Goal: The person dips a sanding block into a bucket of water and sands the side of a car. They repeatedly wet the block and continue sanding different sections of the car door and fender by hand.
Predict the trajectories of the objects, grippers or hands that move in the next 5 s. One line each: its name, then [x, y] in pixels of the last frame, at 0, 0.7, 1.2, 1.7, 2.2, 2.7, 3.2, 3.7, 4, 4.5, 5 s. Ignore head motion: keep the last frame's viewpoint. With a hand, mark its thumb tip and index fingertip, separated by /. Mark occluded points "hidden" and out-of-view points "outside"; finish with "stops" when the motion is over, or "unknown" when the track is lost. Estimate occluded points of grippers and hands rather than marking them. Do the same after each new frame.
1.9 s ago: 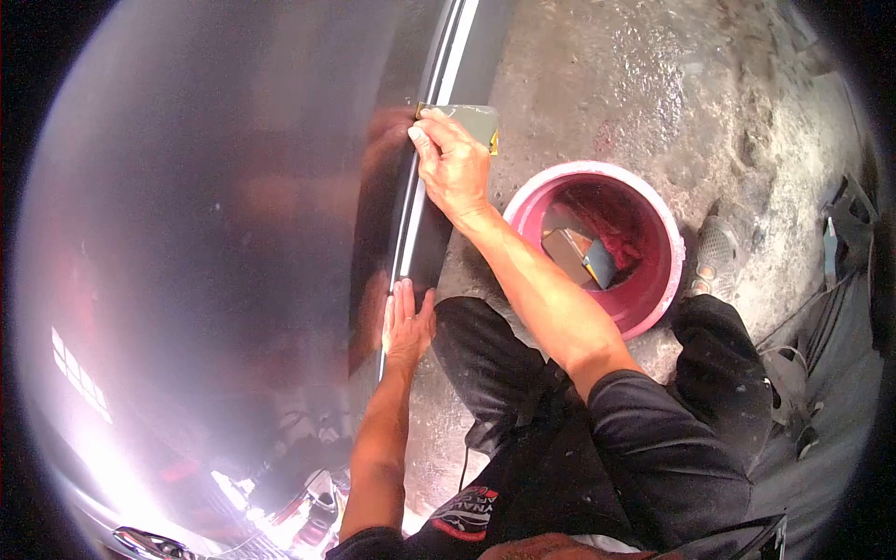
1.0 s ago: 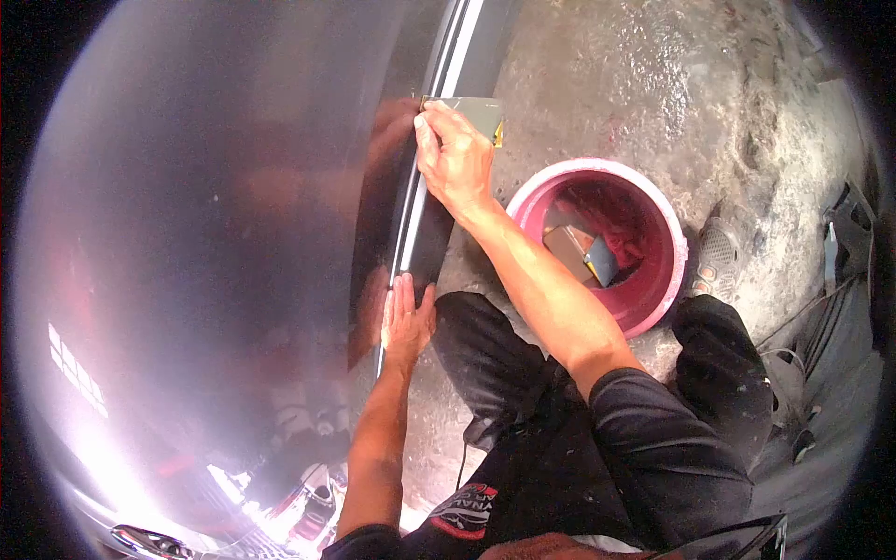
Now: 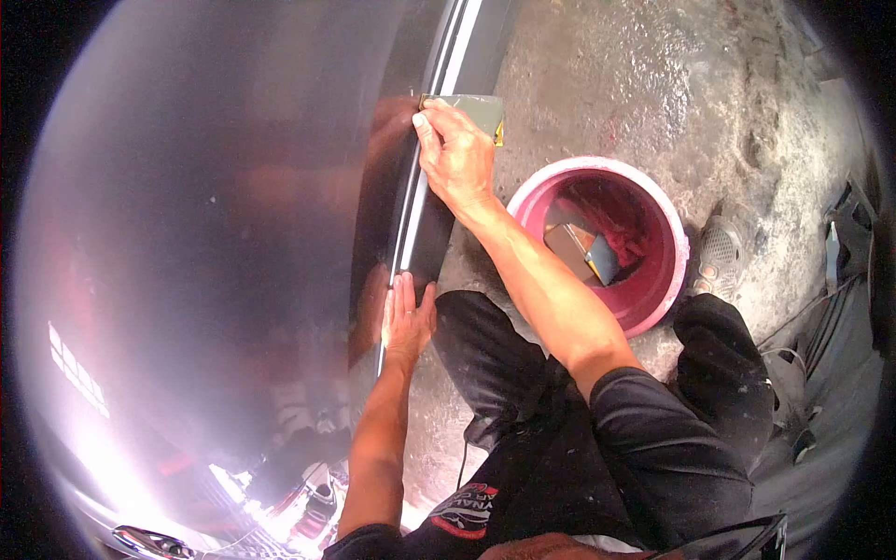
gray-green sandpaper-wrapped sanding block: [470, 116] [470, 116] [483, 117] [455, 156] [406, 164] outside [447, 108] outside [521, 22] outside [437, 96]
left hand: [430, 301]/[431, 281] [430, 302]/[430, 281] [430, 303]/[430, 282] [430, 302]/[430, 281] [425, 303]/[423, 283] [428, 303]/[423, 280] [448, 217]/[435, 178] [454, 208]/[452, 171] [454, 207]/[451, 171] [455, 207]/[445, 167] [457, 199]/[448, 166]
right hand: [421, 116]/[424, 111] [422, 116]/[426, 112] [438, 110]/[475, 68] [416, 140]/[423, 115] [354, 156]/[382, 105] outside [374, 109]/[401, 60] outside [484, 4]/outside outside [382, 116]/[395, 74]

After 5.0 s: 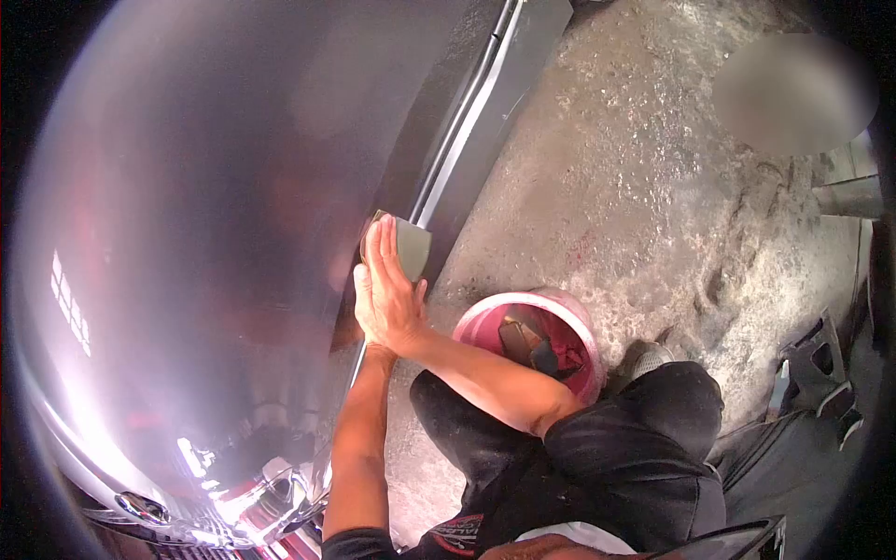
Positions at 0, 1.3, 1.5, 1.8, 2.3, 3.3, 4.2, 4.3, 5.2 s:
gray-green sandpaper-wrapped sanding block: [405, 248] [437, 189] [444, 182] [447, 162] [393, 262] [429, 193] [409, 212] [394, 249] [416, 249]
left hand: [423, 300]/[421, 273] [419, 304]/[419, 275] [422, 307]/[417, 276] [421, 308]/[420, 279] [407, 277]/[393, 241] [417, 307]/[412, 279] [418, 306]/[410, 280] [413, 303]/[405, 272] [416, 304]/[417, 282]
right hand: [360, 261]/[376, 222] [387, 193]/[411, 150] [389, 181]/[416, 138] [386, 175]/[414, 130] [365, 248]/[381, 202] [379, 196]/[401, 153] [364, 232]/[382, 183] [362, 253]/[373, 208] [382, 249]/[398, 210]

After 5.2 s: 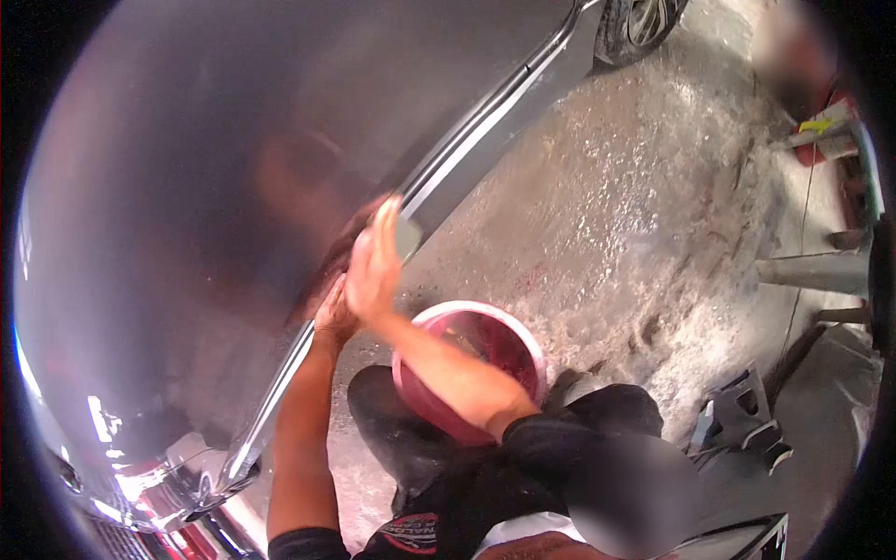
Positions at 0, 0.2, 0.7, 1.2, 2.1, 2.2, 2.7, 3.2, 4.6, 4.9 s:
gray-green sandpaper-wrapped sanding block: [400, 238] [429, 208] [454, 186] [431, 201] [454, 175] [423, 210] [445, 184] [455, 175] [490, 103] [351, 286]
right hand: [367, 230]/[393, 197] [390, 193]/[418, 166] [412, 172]/[438, 148] [405, 168]/[434, 141] [415, 161]/[446, 131] [382, 202]/[407, 164] [403, 168]/[434, 133] [411, 163]/[433, 129] [421, 101]/[468, 69] [365, 200]/[408, 173]

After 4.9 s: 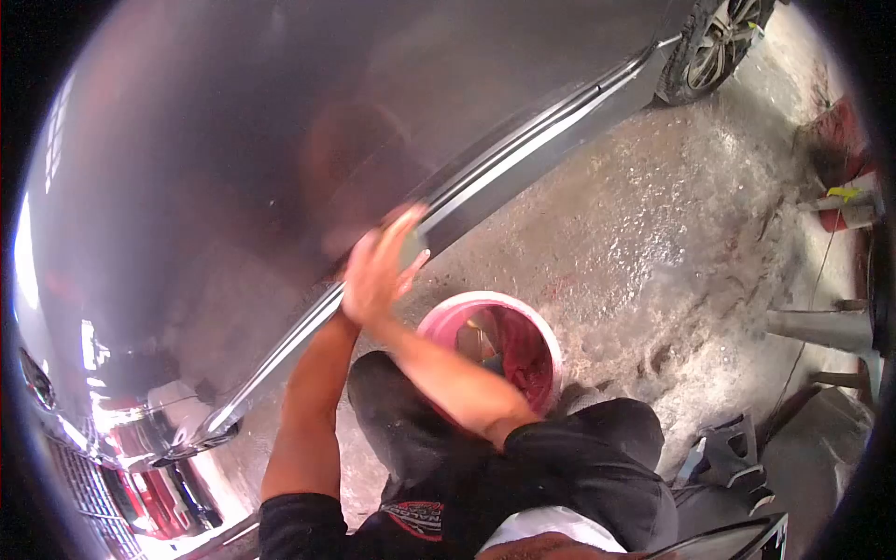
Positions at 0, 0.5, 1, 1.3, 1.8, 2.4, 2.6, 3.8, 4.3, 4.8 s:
gray-green sandpaper-wrapped sanding block: [405, 249] [444, 224] [429, 234] [410, 236] [431, 311] [412, 343] [431, 345] [319, 358] [372, 247] [270, 359]
left hand: [408, 275]/[421, 245] [405, 259]/[413, 230] [412, 248]/[417, 212] [402, 272]/[406, 234] [421, 308]/[415, 287] [374, 315]/[433, 295] [426, 317]/[452, 309] [303, 370]/[310, 370] [350, 233]/[351, 263] [256, 358]/[266, 360]
right hand: [438, 170]/[481, 156] [415, 188]/[463, 174] [393, 208]/[443, 190] [372, 229]/[432, 216] [432, 312]/[438, 301] [396, 355]/[412, 350] [420, 368]/[435, 352] unknown

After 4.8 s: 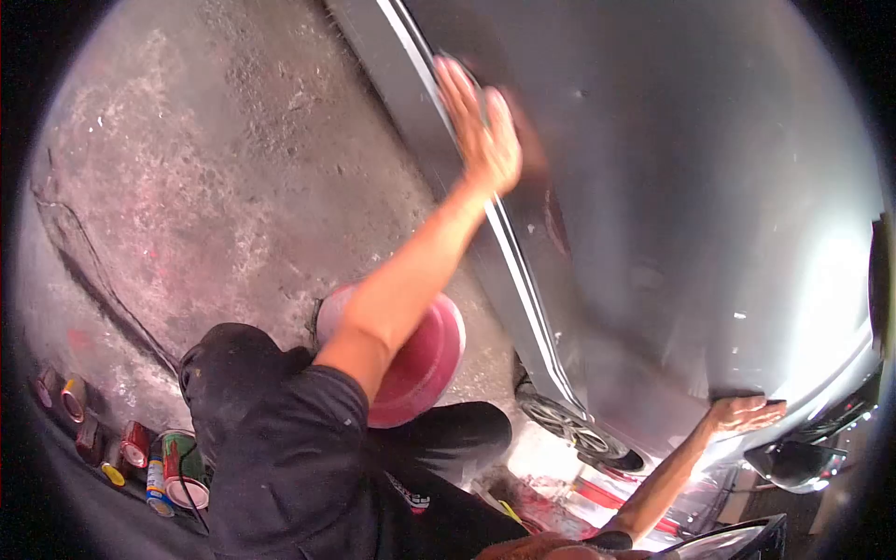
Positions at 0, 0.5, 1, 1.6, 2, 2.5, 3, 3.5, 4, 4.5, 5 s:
gray-green sandpaper-wrapped sanding block: [473, 104] [496, 121] [553, 211] [563, 245] [555, 235] [554, 252] [557, 211] [525, 197] [481, 88] [531, 183] [515, 116]
left hand: [503, 98]/[452, 67] [523, 118]/[466, 81] [584, 233]/[547, 180] [586, 256]/[552, 204] [580, 235]/[542, 184] [577, 240]/[543, 190] [590, 231]/[545, 176] [544, 177]/[491, 128] [510, 94]/[454, 51] [550, 177]/[507, 125] [548, 134]/[495, 80]
right hand: [764, 396]/[785, 400] [778, 383]/[793, 394] stops

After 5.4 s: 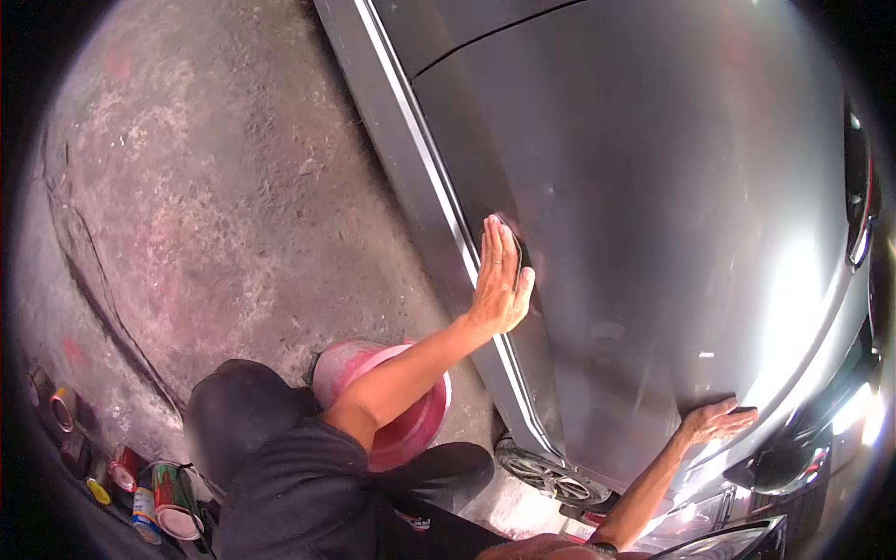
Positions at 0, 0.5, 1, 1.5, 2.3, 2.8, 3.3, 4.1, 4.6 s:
gray-green sandpaper-wrapped sanding block: [512, 253] [501, 226] [494, 201] [506, 256] [501, 170] [495, 170] [474, 167] [462, 149] [523, 350]
left hand: [526, 249]/[498, 203] [524, 239]/[492, 193] [518, 224]/[486, 181] [524, 251]/[495, 205] [522, 156]/[479, 112] [525, 166]/[480, 118] [503, 169]/[457, 131] [487, 146]/[440, 118] [540, 351]/[511, 323]

